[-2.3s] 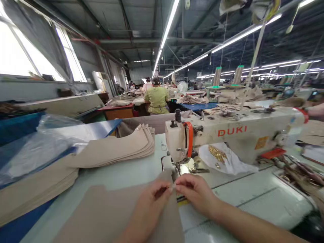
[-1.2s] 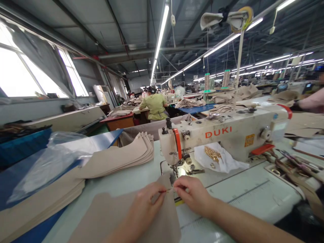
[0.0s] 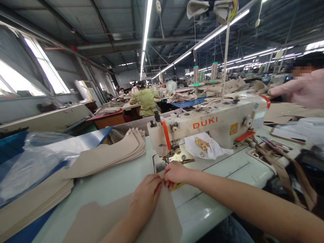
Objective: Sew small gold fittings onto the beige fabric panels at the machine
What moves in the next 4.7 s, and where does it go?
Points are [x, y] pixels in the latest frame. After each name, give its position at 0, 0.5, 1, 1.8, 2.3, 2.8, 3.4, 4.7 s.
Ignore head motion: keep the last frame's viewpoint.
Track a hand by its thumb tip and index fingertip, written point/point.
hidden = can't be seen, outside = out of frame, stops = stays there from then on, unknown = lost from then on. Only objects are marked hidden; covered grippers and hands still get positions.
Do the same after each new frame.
beige fabric panel: [127, 217] [126, 221] [125, 217] [125, 215] [125, 212] [126, 209] [125, 208] [122, 215]
left hand: [160, 185]/[164, 184] [160, 181]/[164, 185] [161, 181]/[165, 184] [161, 181]/[164, 185] [161, 181]/[164, 185] [163, 178]/[166, 183] [162, 179]/[165, 183] [162, 183]/[167, 183]
right hand: [163, 183]/[164, 183] [165, 179]/[166, 182] [171, 181]/[170, 185] [177, 194]/[175, 193] [168, 197]/[171, 198] [168, 197]/[171, 198] [168, 197]/[170, 198] [168, 192]/[168, 191]

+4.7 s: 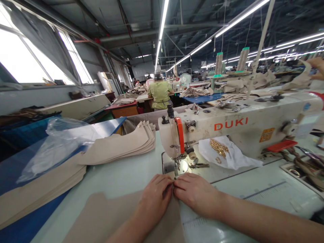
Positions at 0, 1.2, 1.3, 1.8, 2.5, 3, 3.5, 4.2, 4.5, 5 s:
beige fabric panel: [127, 215] [145, 184] [144, 185] [141, 195] [142, 197] [142, 196] [144, 194] [122, 222] [119, 230] [111, 242]
left hand: [171, 185]/[176, 186] [177, 168]/[180, 169] [176, 168]/[180, 169] [177, 171]/[181, 169] [175, 177]/[181, 170] [176, 174]/[183, 172] [177, 172]/[182, 169] [165, 194]/[173, 185] [168, 185]/[173, 183] [165, 188]/[169, 182]
right hand: [177, 198]/[177, 195] [184, 179]/[181, 178] [184, 180]/[181, 178] [183, 184]/[182, 182] [184, 186]/[182, 185] [183, 182]/[182, 183] [183, 181]/[181, 181] [177, 207]/[178, 207] [177, 206]/[177, 207] [175, 205]/[175, 208]

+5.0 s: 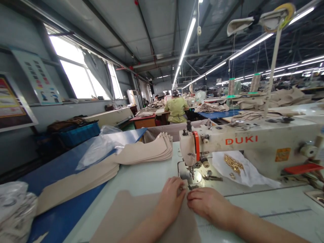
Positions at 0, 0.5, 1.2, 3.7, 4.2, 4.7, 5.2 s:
beige fabric panel: [144, 216] [144, 177] [143, 149] [143, 151] stops
beige fabric panel: [78, 182] [78, 182] [78, 182] [161, 223] [160, 221] [160, 223] [144, 225]
right hand: [189, 207]/[189, 211] [192, 203]/[185, 197] [194, 197]/[187, 195] [199, 210]/[191, 203] [199, 207]/[191, 203] [201, 207]/[192, 203] [192, 197]/[187, 199]

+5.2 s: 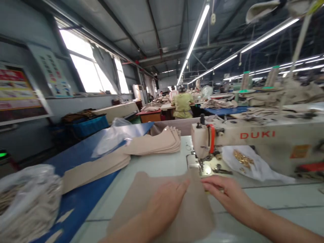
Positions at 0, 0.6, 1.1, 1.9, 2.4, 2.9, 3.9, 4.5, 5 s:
beige fabric panel: [159, 206] [167, 187] [164, 184] stops
small beige fabric tab: hidden [211, 181] [213, 176] [206, 177] [206, 178] [205, 177] [205, 171] stops
left hand: [178, 192]/[189, 181] [201, 183]/[211, 170] [208, 176]/[211, 180] [207, 175]/[204, 181] [207, 176]/[204, 182] [207, 176]/[204, 180] [203, 173]/[208, 174] stops
right hand: [205, 185]/[200, 186] [214, 179]/[215, 179] [216, 176]/[214, 175] [240, 157]/[233, 158] [242, 164]/[242, 166] [241, 165]/[241, 164] [209, 172]/[208, 169] [208, 170]/[207, 168] [213, 176]/[210, 172]

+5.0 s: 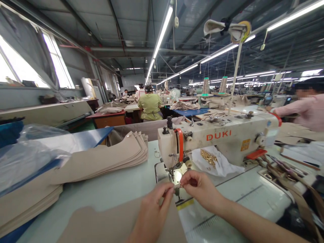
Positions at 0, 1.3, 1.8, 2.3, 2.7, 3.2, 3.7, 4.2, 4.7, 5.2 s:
small beige fabric tab: [177, 186] [178, 191] [175, 192] [170, 188] [171, 193] [171, 191] [173, 187] [173, 191] [172, 189] [172, 187]
small gold ring fitting: [181, 184] [180, 194] [176, 196] [173, 188] [174, 194] [172, 190] [175, 187] [175, 191] [174, 189] [174, 187]
left hand: [173, 191]/[176, 190] [180, 190]/[177, 194] [178, 190]/[173, 193] [176, 191]/[171, 190] [175, 193]/[172, 196] [171, 192]/[171, 195] [173, 188]/[169, 191] [174, 191]/[171, 190] [172, 189]/[170, 189] [173, 189]/[174, 191]
right hand: [184, 189]/[181, 186] [182, 191]/[181, 189] [176, 195]/[176, 192] [173, 190]/[174, 189] [175, 194]/[175, 193] [171, 197]/[175, 188] [176, 187]/[177, 191] [178, 190]/[178, 196] [174, 189]/[176, 195] [175, 188]/[173, 193]

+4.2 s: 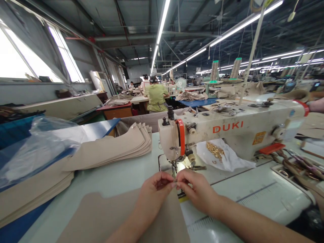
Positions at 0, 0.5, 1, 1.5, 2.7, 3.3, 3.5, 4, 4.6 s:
beige fabric panel: [123, 216] [123, 216] [123, 216] [123, 216] [117, 241] [119, 234] stops
left hand: [176, 184]/[173, 183] [174, 183]/[171, 182] [175, 182]/[176, 184] [174, 185]/[176, 186] [164, 191]/[168, 197] stops
right hand: [179, 183]/[180, 189] [175, 183]/[177, 188] [177, 182]/[175, 185] [180, 185]/[179, 190] [169, 190]/[171, 192] [176, 191]/[173, 194] [177, 191]/[174, 195] [185, 212]/[181, 210] [182, 223]/[179, 219]

